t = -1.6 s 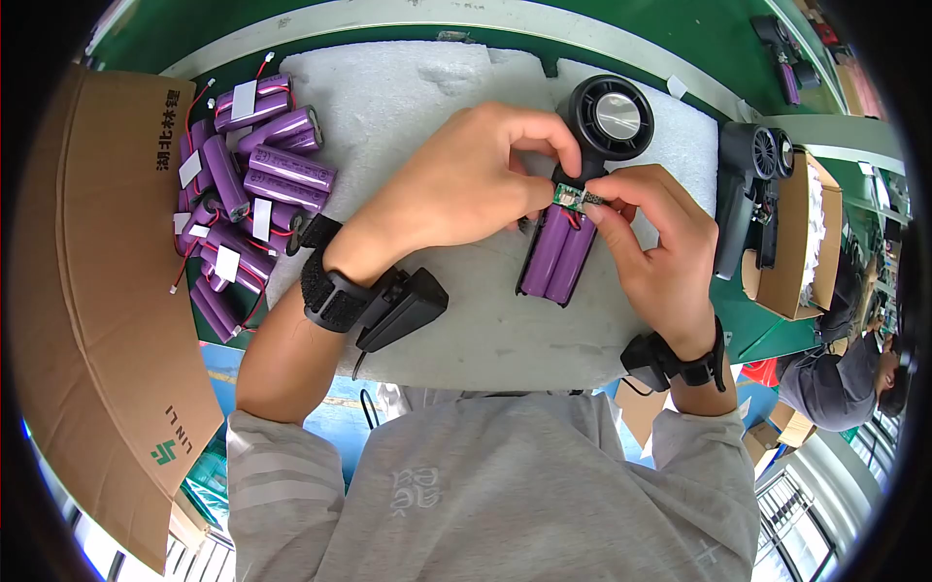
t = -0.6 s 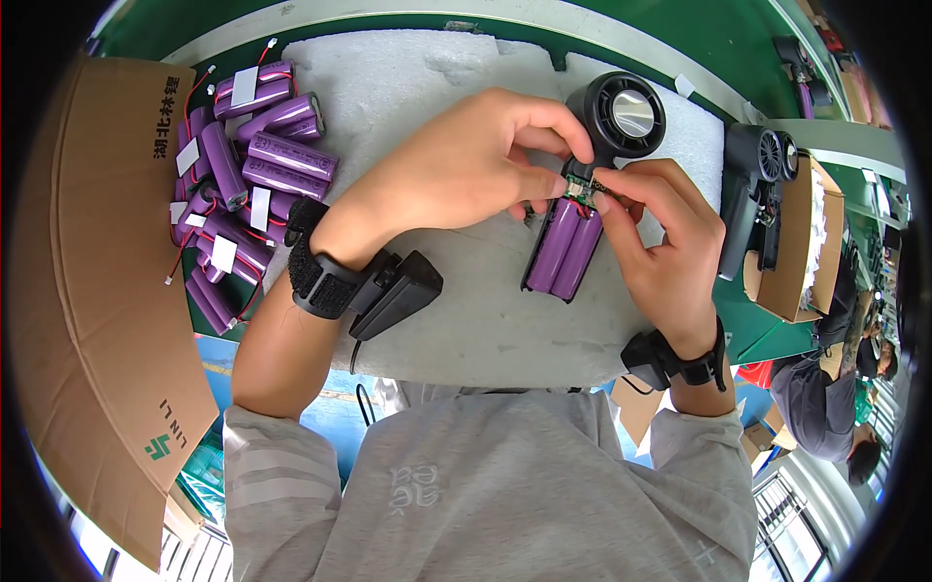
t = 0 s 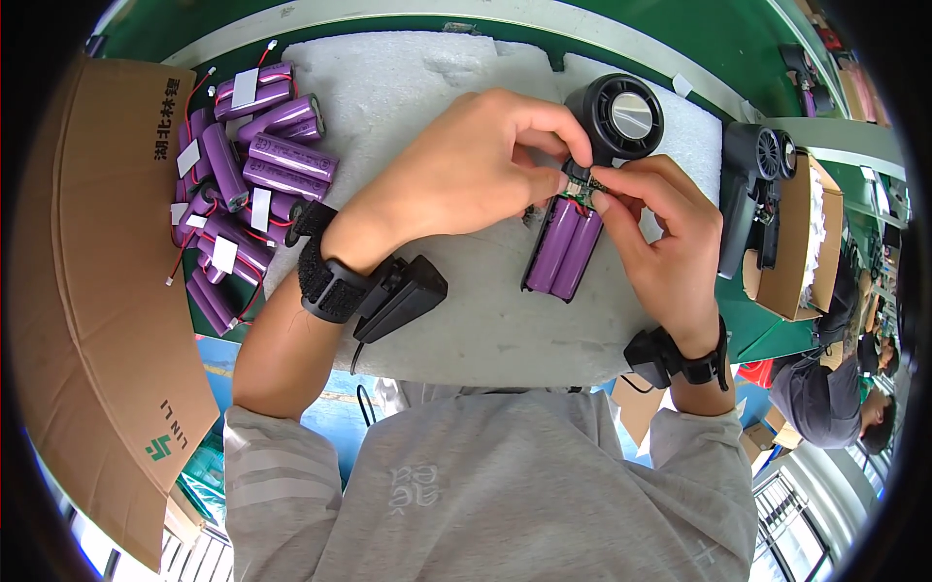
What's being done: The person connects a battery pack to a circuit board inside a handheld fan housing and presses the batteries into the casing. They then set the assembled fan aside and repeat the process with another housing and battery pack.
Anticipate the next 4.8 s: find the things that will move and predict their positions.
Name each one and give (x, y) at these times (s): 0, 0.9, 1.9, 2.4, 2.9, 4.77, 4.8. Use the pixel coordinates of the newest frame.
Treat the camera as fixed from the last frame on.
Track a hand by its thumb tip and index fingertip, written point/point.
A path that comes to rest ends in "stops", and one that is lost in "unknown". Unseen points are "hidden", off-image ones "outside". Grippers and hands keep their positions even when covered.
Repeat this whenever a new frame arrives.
black handheld fan with purple batteries: (593, 175) (589, 175) (600, 151) (595, 149) outside hidden hidden
left hand: (550, 184)/(576, 167) (589, 185)/(610, 178) (603, 154)/(633, 150) (584, 159)/(625, 158) (575, 37)/outside (435, 132)/(449, 97) (435, 138)/(447, 103)
right hand: (603, 199)/(598, 170) (622, 190)/(628, 175) (633, 201)/(641, 183) (602, 303)/(616, 215) outside unknown

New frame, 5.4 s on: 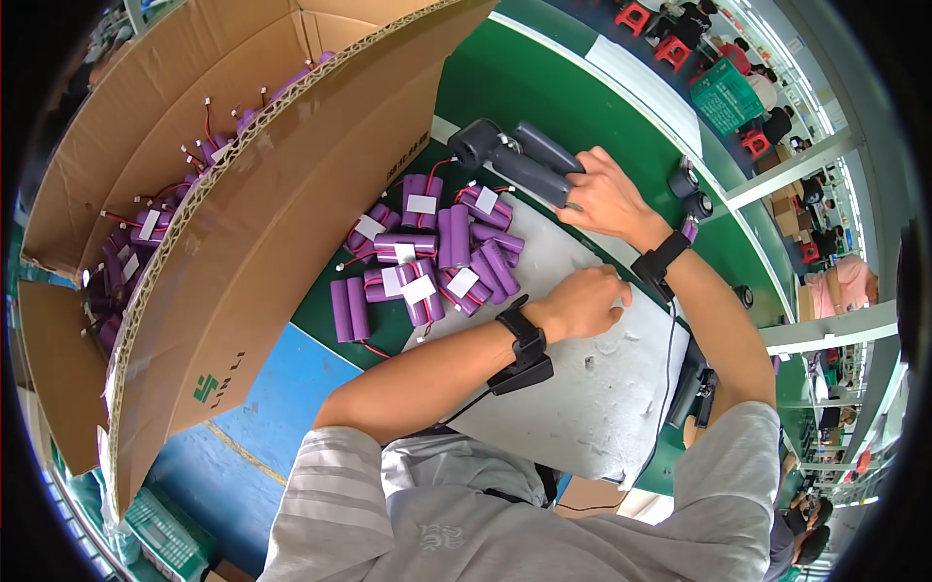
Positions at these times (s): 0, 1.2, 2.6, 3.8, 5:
black handheld fan housing: (553, 153) (618, 368) (636, 349) (657, 330) (657, 330)
black handheld fan housing: (504, 157) (514, 176) stops
purple battery pack with wires: hidden hidden (690, 337) (663, 355) (657, 358)
left hand: (613, 312)/(621, 304) (641, 356)/(653, 327) (638, 353)/(664, 328) (638, 344)/(646, 335) (637, 344)/(643, 336)
right hand: (560, 210)/(577, 203) (674, 367)/(664, 370) (689, 333)/(683, 319) (647, 350)/(665, 346) (640, 352)/(652, 342)

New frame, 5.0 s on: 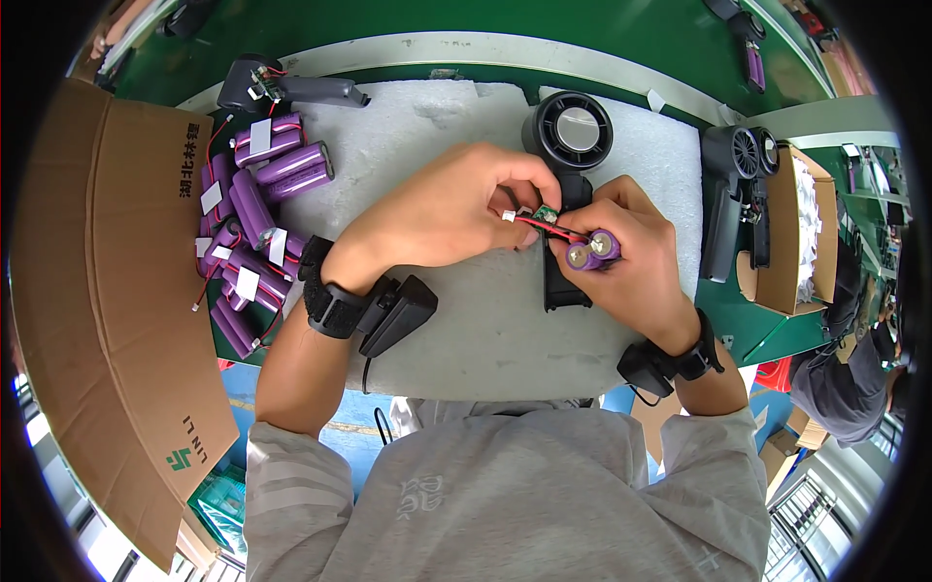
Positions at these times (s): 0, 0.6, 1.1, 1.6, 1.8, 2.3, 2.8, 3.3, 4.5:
purple battery pack with wires: (594, 250) (593, 245) (594, 244) (595, 244) (620, 244) (625, 248) (643, 248) (611, 226) hidden
small green circuit board: (545, 214) (527, 210) (540, 223) (544, 219) (544, 217) (549, 224) (547, 225) (544, 226) (545, 192)
left hand: (531, 240)/(544, 216) (514, 230)/(543, 206) (523, 226)/(549, 213) (530, 241)/(562, 219) (541, 243)/(562, 224) (594, 191)/(560, 222) (591, 195)/(552, 222) (580, 201)/(562, 221) (537, 225)/(567, 195)
right hand: (557, 244)/(566, 223) (558, 237)/(570, 225) (560, 239)/(576, 224) (562, 236)/(578, 221) (566, 236)/(592, 202) (584, 236)/(600, 209) (598, 221)/(606, 203) (578, 217)/(588, 195) unknown

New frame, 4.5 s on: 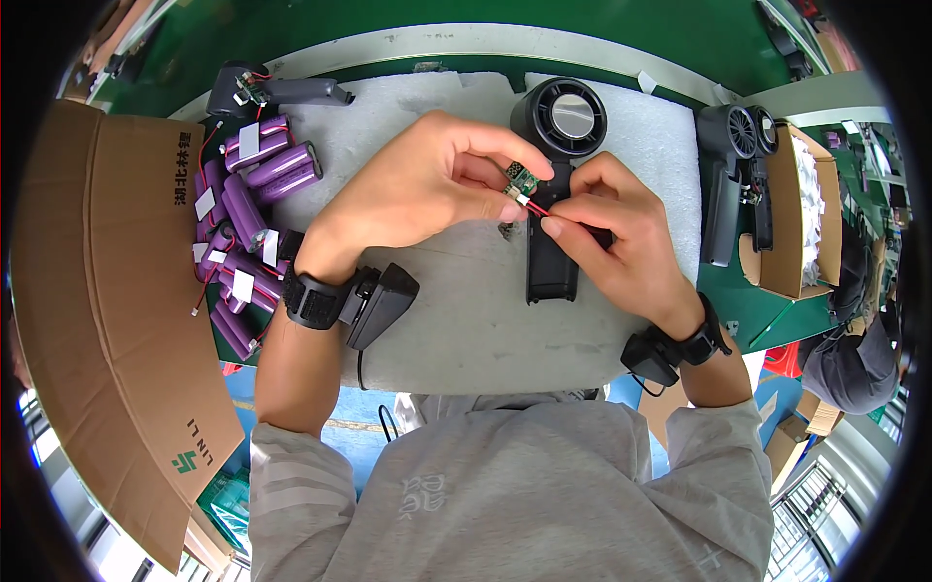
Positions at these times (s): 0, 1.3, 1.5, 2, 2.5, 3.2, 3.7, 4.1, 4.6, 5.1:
small green circuit board: (521, 180) (548, 180) (559, 182) (560, 184) (562, 184) (558, 187) (545, 203) stops
left hand: (515, 215)/(545, 181) (526, 203)/(558, 165) (536, 200)/(566, 163) (518, 196)/(548, 167) (523, 197)/(545, 173) (512, 205)/(537, 180) (517, 208)/(539, 183) (517, 203)/(533, 185) (520, 198)/(534, 184) (514, 215)/(534, 196)

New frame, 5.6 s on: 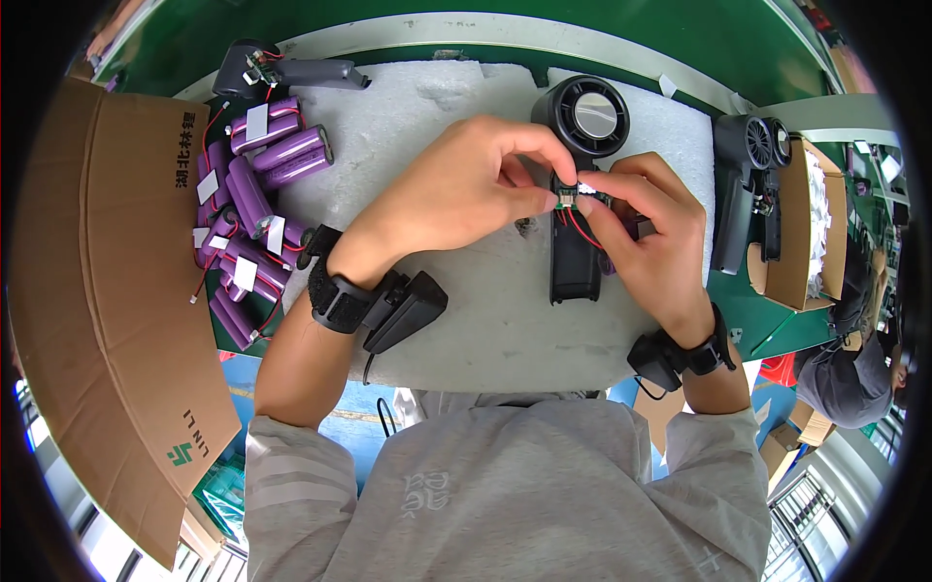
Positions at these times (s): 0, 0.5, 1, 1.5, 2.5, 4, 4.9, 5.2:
black handheld fan housing: (577, 180) (586, 177) (574, 177) (566, 149) (570, 138) (561, 160) (541, 146) (521, 130)
purple battery pack with wires: (613, 250) (619, 250) (612, 242) (620, 199) stops
small green circuit board: (575, 196) (582, 197) (578, 191) (569, 152) (570, 151) (560, 173) (538, 157) (515, 140)
left hand: (549, 203)/(566, 184) (551, 194)/(584, 182) (552, 187)/(585, 178) (543, 173)/(576, 147) (555, 169)/(579, 143) (532, 192)/(571, 165) (519, 173)/(549, 144) (489, 161)/(522, 129)
right hand: (587, 203)/(585, 176) (596, 194)/(613, 187) (595, 190)/(604, 180) (639, 204)/(644, 190) (657, 222)/(650, 198) (636, 241)/(641, 239) (843, 217)/(834, 200) outside

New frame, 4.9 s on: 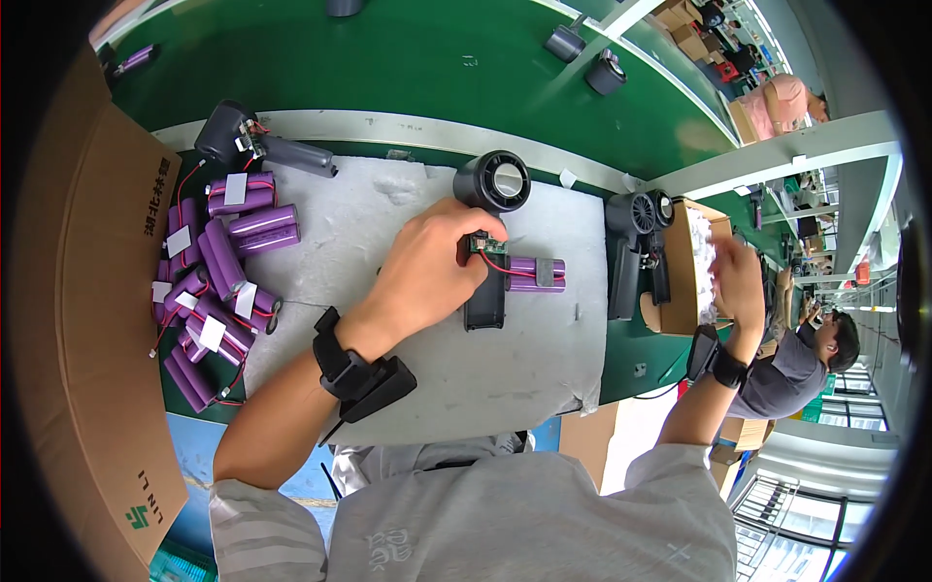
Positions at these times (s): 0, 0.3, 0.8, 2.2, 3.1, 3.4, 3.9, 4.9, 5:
black handheld fan housing: (489, 237) (474, 225) (460, 252) (479, 243) (485, 224) (485, 229) (480, 234) stops
purple battery pack with wires: (536, 275) (536, 275) (536, 275) (537, 314) (533, 297) (499, 302) (488, 298) stops
small green circuit board: (489, 246) (475, 234) (463, 260) (480, 251) (487, 233) (492, 242) (486, 247) (477, 247) (475, 249)
black handheld fan housing: (568, 42) (568, 42) (572, 59) (619, 242) stops
left hand: (476, 258)/(497, 236) (455, 249)/(480, 226) (449, 272)/(474, 252) (466, 265)/(484, 240) (485, 249)/(493, 226) (478, 253)/(489, 231) (471, 256)/(485, 237) (471, 257)/(482, 237) (471, 264)/(481, 237)
right hand: (721, 249)/(713, 239) (607, 44)/(601, 35) (549, 56)/(564, 44) (526, 325)/(511, 250) (540, 344)/(517, 242) (506, 334)/(501, 257) (497, 335)/(487, 266) (498, 320)/(493, 285) (494, 319)/(499, 289)

